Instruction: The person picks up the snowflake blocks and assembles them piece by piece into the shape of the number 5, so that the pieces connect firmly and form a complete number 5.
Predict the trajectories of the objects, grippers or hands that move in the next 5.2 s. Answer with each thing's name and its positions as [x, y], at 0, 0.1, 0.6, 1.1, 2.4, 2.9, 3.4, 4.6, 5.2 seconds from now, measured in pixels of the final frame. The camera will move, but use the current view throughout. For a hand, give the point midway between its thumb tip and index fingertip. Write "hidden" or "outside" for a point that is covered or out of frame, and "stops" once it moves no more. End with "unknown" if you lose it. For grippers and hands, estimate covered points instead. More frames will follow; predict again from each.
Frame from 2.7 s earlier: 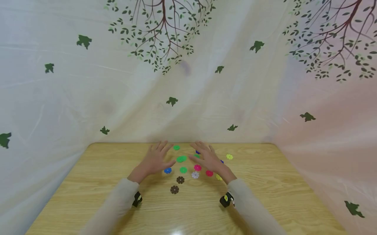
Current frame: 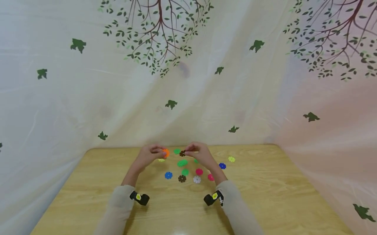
orange snowflake block: [166, 153] [168, 152] [174, 152] [175, 152] [176, 155] [177, 154] [177, 154] [170, 154] [170, 154]
left hand: [167, 152] [169, 151] [175, 151] [175, 150] [178, 156] [179, 155] [179, 154] [173, 152] [174, 153]
right hand: [185, 152] [185, 150] [185, 148] [185, 149] [184, 154] [184, 154] [184, 154] [182, 169] [181, 179]

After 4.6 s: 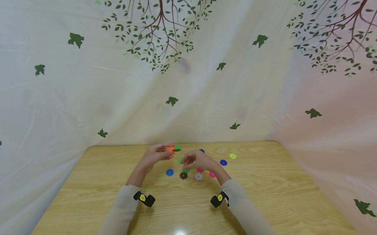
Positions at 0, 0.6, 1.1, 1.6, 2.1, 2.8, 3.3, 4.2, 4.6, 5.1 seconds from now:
brown snowflake block: [183, 176] [183, 176] [186, 176] [187, 170] [190, 152] [187, 152] stops
left hand: [174, 149] [175, 150] [177, 151] [177, 151] [177, 152] [178, 153] [179, 153] stops
right hand: [184, 166] [183, 177] [186, 178] [188, 170] [191, 151] [188, 150] stops

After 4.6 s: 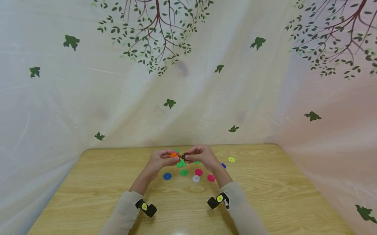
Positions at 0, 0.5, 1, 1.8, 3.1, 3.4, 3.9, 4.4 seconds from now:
orange snowflake block: [174, 156] [173, 155] [171, 156] [169, 155] [165, 150] [165, 149] [166, 151] [168, 151]
brown snowflake block: [184, 157] [183, 156] [182, 156] [180, 154] [176, 148] stops
white snowflake block: [196, 179] [196, 179] [196, 179] [196, 179] [195, 172] [189, 157] [190, 147] [187, 148]
left hand: [179, 156] [179, 156] [179, 155] [176, 154] [173, 148] stops
right hand: [186, 155] [185, 155] [184, 154] [194, 170] [192, 172] [189, 155] [190, 146] [187, 147]

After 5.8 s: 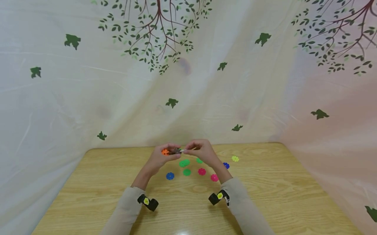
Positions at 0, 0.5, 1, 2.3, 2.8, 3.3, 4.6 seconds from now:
yellow snowflake block: hidden hidden hidden [225, 181] [217, 174] [207, 163] [186, 149]
right hand: [184, 151] [184, 151] [183, 149] [225, 181] [217, 175] [206, 162] [187, 148]

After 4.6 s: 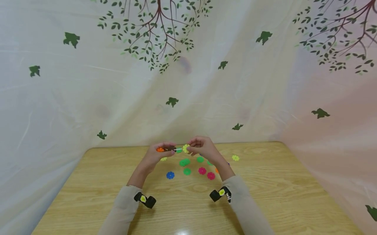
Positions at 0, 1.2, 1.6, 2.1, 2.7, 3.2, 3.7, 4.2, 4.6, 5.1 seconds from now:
orange snowflake block: [160, 150] [161, 151] [161, 151] [162, 152] [163, 152] [164, 153] [168, 165] [168, 165] [165, 159] [164, 160]
brown snowflake block: [166, 150] hidden hidden hidden hidden hidden [174, 162] [173, 161] [168, 154] [165, 153]
brown snowflake block: [172, 149] hidden hidden hidden hidden hidden [180, 157] [178, 155] [171, 149] [168, 148]
white snowflake block: [178, 149] [179, 150] [180, 150] [181, 152] [181, 153] [182, 153] [183, 153] [180, 151] [171, 143] [168, 142]
yellow snowflake block: [186, 149] [185, 149] [185, 150] [186, 152] [186, 152] [186, 150] [186, 149] [183, 145] [174, 137] [169, 136]
left hand: [176, 149] [178, 150] [178, 151] [179, 152] [180, 152] [180, 152] [183, 153] [180, 149] [172, 142] [169, 141]
right hand: [188, 147] [186, 147] [187, 147] [188, 149] [188, 150] [188, 147] [187, 145] [186, 146] [182, 158] [186, 169]

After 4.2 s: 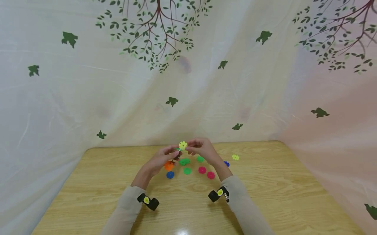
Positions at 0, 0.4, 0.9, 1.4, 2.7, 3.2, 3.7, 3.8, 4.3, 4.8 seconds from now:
orange snowflake block: [168, 166] [165, 160] [164, 160] stops
brown snowflake block: [173, 161] [167, 154] [165, 154] [166, 154] [164, 153] stops
brown snowflake block: [178, 155] [170, 149] [168, 149] [169, 149] [167, 149] [166, 148] hidden hidden hidden hidden
white snowflake block: [180, 151] [171, 143] [168, 142] [169, 143] [168, 142] [167, 141] hidden hidden hidden hidden
yellow snowflake block: [183, 146] [173, 137] [169, 136] [171, 137] [170, 136] stops
green snowflake block: [187, 171] [187, 171] [187, 171] [187, 173] [187, 175] [183, 170] [175, 160] [174, 158] [171, 157] [170, 158]
left hand: [180, 150] [172, 142] [169, 141] stops
right hand: [186, 147] [183, 158] [186, 169] [187, 173] [187, 175] [183, 168] [176, 158] [175, 157] [173, 156] [172, 158]

